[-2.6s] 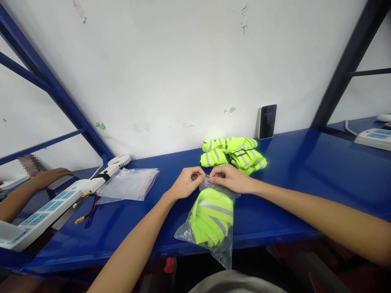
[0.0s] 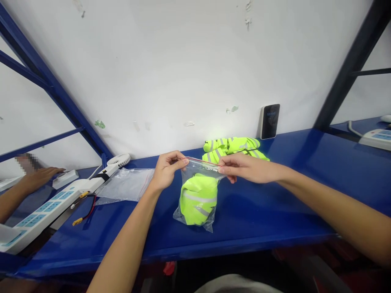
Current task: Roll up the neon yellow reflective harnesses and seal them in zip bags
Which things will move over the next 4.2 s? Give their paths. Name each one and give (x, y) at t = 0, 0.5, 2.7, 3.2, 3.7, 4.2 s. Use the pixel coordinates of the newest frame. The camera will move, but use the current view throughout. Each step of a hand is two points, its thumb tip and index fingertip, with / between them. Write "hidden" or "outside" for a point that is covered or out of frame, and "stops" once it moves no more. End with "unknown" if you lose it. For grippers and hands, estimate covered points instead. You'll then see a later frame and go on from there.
zip bag with rolled neon yellow harness: (199, 195) (200, 196) (216, 263) (155, 157) stops
neon yellow reflective harness: (214, 156) (214, 156) (214, 156) (214, 156) (212, 161) (211, 175)
empty clear zip bag: (127, 184) (127, 184) (127, 184) (127, 184) (137, 186) (143, 188)
left hand: (190, 160)/(186, 164) (194, 164)/(194, 164) (141, 248)/(146, 231) (143, 168)/(147, 168) (167, 189)/(169, 183) (209, 186)/(213, 165)
right hand: (219, 170)/(227, 177) (219, 166)/(222, 170) (208, 209)/(231, 225) (183, 156)/(186, 158) (223, 170)/(210, 155) (217, 181)/(208, 169)

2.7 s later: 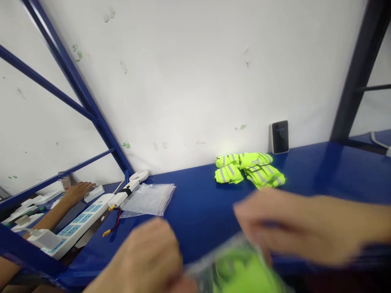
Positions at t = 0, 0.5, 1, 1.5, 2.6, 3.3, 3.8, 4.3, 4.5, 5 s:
zip bag with rolled neon yellow harness: (238, 273) (173, 172) stops
neon yellow reflective harness: (229, 174) (229, 174) (226, 175) (226, 189) (239, 198) (237, 217) (233, 226) (236, 220) (236, 220) (244, 219)
empty clear zip bag: (151, 199) (151, 199) (158, 199) (164, 200) stops
left hand: (177, 246)/(176, 235) (168, 182)/(170, 181) (184, 202)/(185, 197) (225, 200)/(227, 180) (224, 193)/(228, 179) (217, 176)/(216, 176) (219, 181)/(221, 169) (210, 172)/(211, 171) (210, 172)/(210, 180) (222, 179)/(223, 173)
right hand: (228, 215)/(249, 230) (199, 170)/(201, 173) (237, 184)/(223, 169) (233, 195)/(223, 183) (231, 174)/(228, 179) (232, 187)/(221, 175) (231, 171)/(228, 169) (232, 173)/(223, 177) (228, 183)/(225, 161) (235, 166)/(235, 170)

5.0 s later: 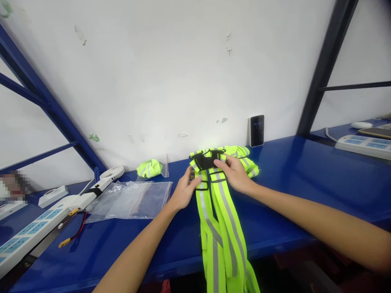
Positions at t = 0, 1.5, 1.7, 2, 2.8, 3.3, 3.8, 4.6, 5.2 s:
neon yellow reflective harness: (217, 216) (217, 223) (216, 225) (215, 227) (215, 224) (217, 222) (218, 227) (223, 223) (228, 217)
left hand: (200, 174)/(202, 167) (202, 178)/(201, 169) (198, 170)/(196, 162) (186, 164)/(191, 159) (196, 170)/(199, 166) (196, 171)/(202, 168) (196, 172)/(192, 160) (210, 187)/(199, 174) (206, 194)/(200, 196)
right hand: (213, 160)/(213, 165) (208, 164)/(208, 162) (207, 167)/(207, 162) (206, 172)/(203, 165) (209, 174)/(207, 151) (208, 165)/(214, 172) (208, 164)/(204, 167) (215, 158)/(210, 159) (220, 149)/(218, 150)

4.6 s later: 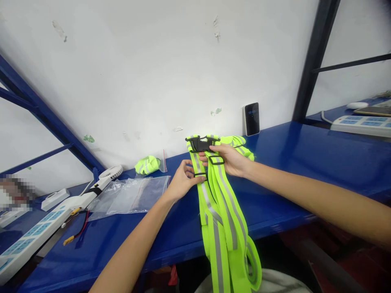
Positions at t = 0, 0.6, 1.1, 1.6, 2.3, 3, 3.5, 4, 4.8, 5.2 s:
left hand: (206, 177)/(196, 166) (203, 184)/(197, 187) (198, 208)/(187, 226) (201, 233)/(209, 244) (186, 209)/(184, 227) (188, 197)/(198, 201) (194, 203)/(202, 223) (200, 169)/(201, 164) (195, 180)/(196, 183) (201, 160)/(201, 137)
right hand: (209, 149)/(204, 149) (213, 139)/(211, 140) (212, 137)/(213, 138) (209, 130)/(212, 130) (210, 137)/(209, 139) (206, 145)/(203, 149) (208, 142)/(204, 144) (206, 139)/(204, 142) (207, 138)/(204, 135) (208, 135)/(204, 141)

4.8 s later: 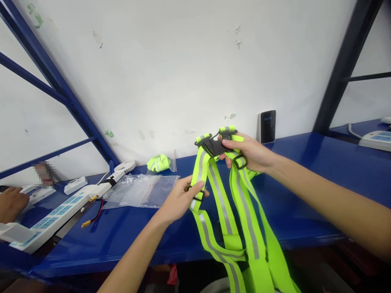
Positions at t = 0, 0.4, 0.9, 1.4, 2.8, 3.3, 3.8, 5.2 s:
neon yellow reflective harness: (231, 208) (233, 210) (237, 215) (236, 215) (235, 218) (236, 217) (236, 220) (233, 221)
left hand: (207, 182)/(207, 186) (215, 164)/(216, 141) (218, 169)/(214, 163) (213, 161)/(213, 162) (210, 157)/(214, 168) (217, 159)/(218, 167) (210, 158)/(212, 171) (206, 155)/(209, 157)
right hand: (222, 142)/(219, 139) (224, 139)/(219, 145) (219, 153)/(220, 151) (219, 157)/(221, 154) (220, 160)/(223, 166) (223, 160)/(222, 160) (215, 166)/(215, 160) (220, 168)/(215, 159)

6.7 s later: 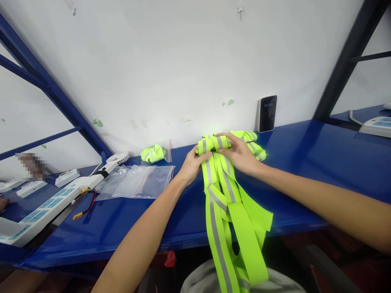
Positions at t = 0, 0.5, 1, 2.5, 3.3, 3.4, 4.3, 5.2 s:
neon yellow reflective harness: (226, 195) (223, 193) (223, 191) (217, 193) (224, 179) (223, 178) (225, 171) (216, 167)
left hand: (212, 151)/(211, 145) (201, 150)/(202, 143) (203, 160)/(202, 143) (208, 159)/(205, 144) (221, 177)/(232, 169) (217, 178)/(230, 168) (230, 178)/(238, 172) (186, 187)/(202, 186)
right hand: (220, 151)/(213, 138) (216, 154)/(211, 138) (210, 160)/(209, 152) (215, 154)/(211, 141) (226, 134)/(226, 125) (225, 135)/(226, 125) (227, 136)/(229, 126) (225, 141)/(224, 130)

